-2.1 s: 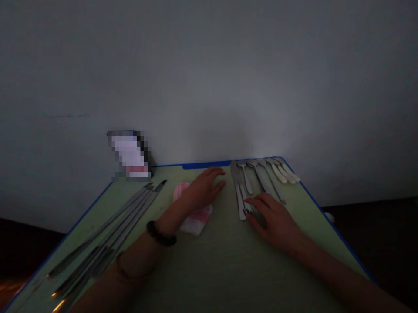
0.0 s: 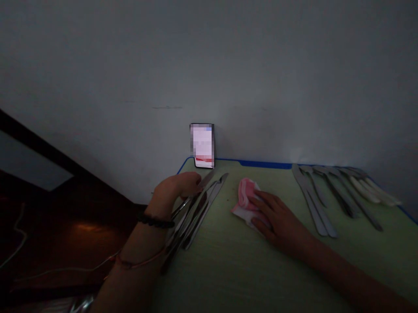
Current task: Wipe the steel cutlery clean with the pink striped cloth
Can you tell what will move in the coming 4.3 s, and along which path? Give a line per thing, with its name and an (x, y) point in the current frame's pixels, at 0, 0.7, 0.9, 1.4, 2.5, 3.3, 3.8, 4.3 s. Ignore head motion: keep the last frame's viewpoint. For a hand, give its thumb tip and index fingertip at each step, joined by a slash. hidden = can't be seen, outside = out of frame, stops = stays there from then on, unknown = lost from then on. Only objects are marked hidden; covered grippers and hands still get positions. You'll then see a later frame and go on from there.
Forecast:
pink and white striped cloth: (248, 200) (281, 185) (277, 183) (277, 180) (267, 180) (254, 191) (272, 187) (264, 180)
steel table knife: (191, 196) (247, 198) (254, 222) (252, 212) (251, 222) (255, 243) (276, 229) (272, 203)
left hand: (203, 191)/(201, 194) (263, 182)/(262, 180) (266, 193)/(263, 195) (254, 190)/(256, 182) (256, 193)/(261, 185) (268, 224)/(276, 238) (282, 254)/(295, 255) (274, 216)/(277, 225)
right hand: (257, 222)/(249, 198) (282, 195)/(283, 186) (282, 190)/(282, 182) (294, 182)/(276, 183) (286, 188)/(284, 186) (275, 195)/(269, 189) (287, 186)/(286, 187) (286, 183)/(282, 184)

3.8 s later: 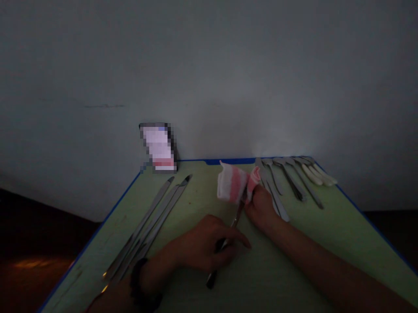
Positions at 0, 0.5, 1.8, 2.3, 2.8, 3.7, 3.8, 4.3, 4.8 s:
pink and white striped cloth: (238, 183) (228, 179) (233, 178) (241, 181) (244, 178) (230, 180) (230, 178) (233, 180) (230, 182)
steel table knife: (233, 228) (230, 202) (231, 205) (237, 207) (233, 203) (231, 203) (232, 203) (234, 206) (235, 203)
left hand: (237, 252)/(249, 250) (232, 214)/(235, 223) (229, 218)/(237, 225) (237, 229)/(244, 226) (228, 209)/(226, 200) (229, 210)/(234, 200) (230, 210)/(236, 197) (234, 216)/(236, 196) (233, 215)/(236, 195)
right hand: (247, 182)/(246, 183) (244, 179)/(241, 181) (242, 182)/(240, 178) (251, 172)/(240, 175) (249, 175)/(246, 173) (244, 178)/(240, 178) (245, 176)/(240, 175) (247, 175)/(239, 172) (244, 176)/(236, 176)

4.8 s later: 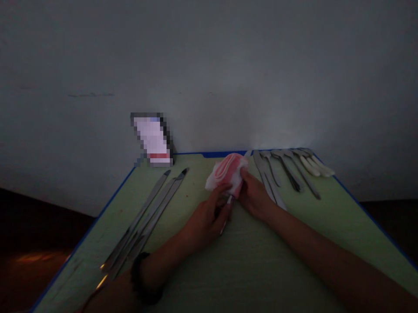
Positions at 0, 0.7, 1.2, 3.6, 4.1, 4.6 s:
pink and white striped cloth: (227, 174) (254, 164) (249, 124) (222, 151) (233, 148) (231, 158)
steel table knife: (233, 195) (247, 195) (246, 163) (227, 176) (235, 177) (237, 167)
left hand: (231, 207)/(233, 187) (238, 215)/(240, 194) (228, 199)/(234, 201) (219, 194)/(221, 208) (227, 202)/(230, 207) (227, 201)/(233, 210)
right hand: (242, 168)/(233, 168) (259, 156)/(253, 160) (274, 102)/(254, 111) (236, 145)/(228, 162) (250, 135)/(244, 146) (233, 143)/(229, 161)

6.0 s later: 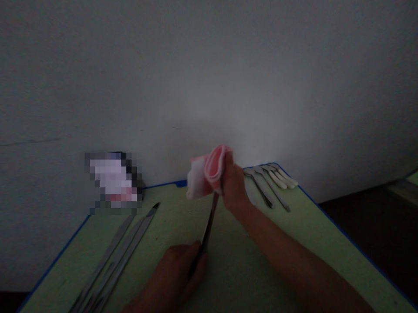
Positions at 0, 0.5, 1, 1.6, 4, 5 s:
pink and white striped cloth: (209, 171) (231, 154) (220, 156) (213, 168) (195, 199) (218, 162)
steel table knife: (212, 213) (219, 215) (207, 195) (216, 205) (203, 216) (214, 203)
left hand: (207, 258)/(205, 265) (207, 258)/(210, 266) (199, 241)/(200, 259) (207, 249)/(208, 259) (204, 245)/(202, 262) (200, 236)/(201, 259)
right hand: (231, 154)/(221, 174) (247, 143)/(233, 160) (240, 141)/(226, 162) (224, 152)/(221, 174) (206, 181)/(197, 196) (236, 148)/(226, 166)

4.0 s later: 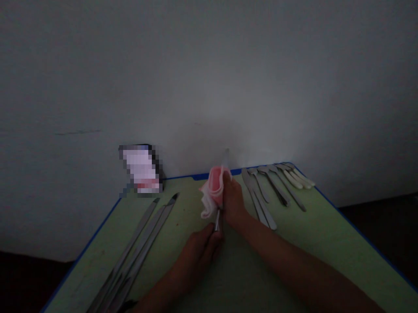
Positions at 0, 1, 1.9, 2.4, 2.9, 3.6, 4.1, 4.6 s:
pink and white striped cloth: (214, 190) (239, 157) (239, 156) (206, 196) (220, 164) (235, 155) (204, 190) (211, 183)
steel table knife: (220, 207) (231, 196) (237, 198) (219, 188) (228, 194) (236, 190) (217, 190) (241, 192)
left hand: (222, 234)/(219, 249) (219, 225)/(219, 246) (226, 237)/(229, 244) (214, 221)/(216, 232) (220, 226)/(223, 239) (220, 228)/(222, 243) (215, 222)/(217, 233) (222, 230)/(227, 233)
right hand: (225, 175)/(216, 188) (258, 144)/(245, 161) (257, 136)/(250, 158) (218, 175)/(216, 191) (235, 150)/(225, 160) (243, 147)/(236, 164) (214, 181)/(215, 198) unknown

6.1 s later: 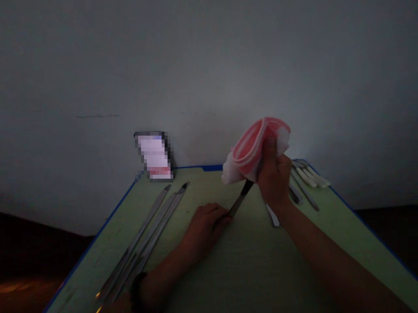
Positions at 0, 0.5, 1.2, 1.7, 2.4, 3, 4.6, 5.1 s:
pink and white striped cloth: (255, 150) (224, 183) (263, 156) (230, 182) (259, 153) (235, 176) (214, 193) (252, 158)
steel table knife: (246, 190) (231, 185) (248, 196) (236, 190) (247, 190) (236, 193) (223, 196) (247, 206)
left hand: (229, 219)/(231, 220) (229, 217)/(231, 218) (235, 229)/(235, 220) (233, 228)/(230, 223) (231, 223)/(233, 225) (230, 222)/(232, 224) (228, 218)/(222, 238) (240, 247)/(233, 261)
right hand: (266, 143)/(265, 171) (231, 176)/(234, 196) (278, 138)/(270, 160) (240, 168)/(238, 186) (271, 143)/(264, 167) (242, 165)/(237, 184) (226, 178)/(222, 195) (268, 149)/(256, 161)

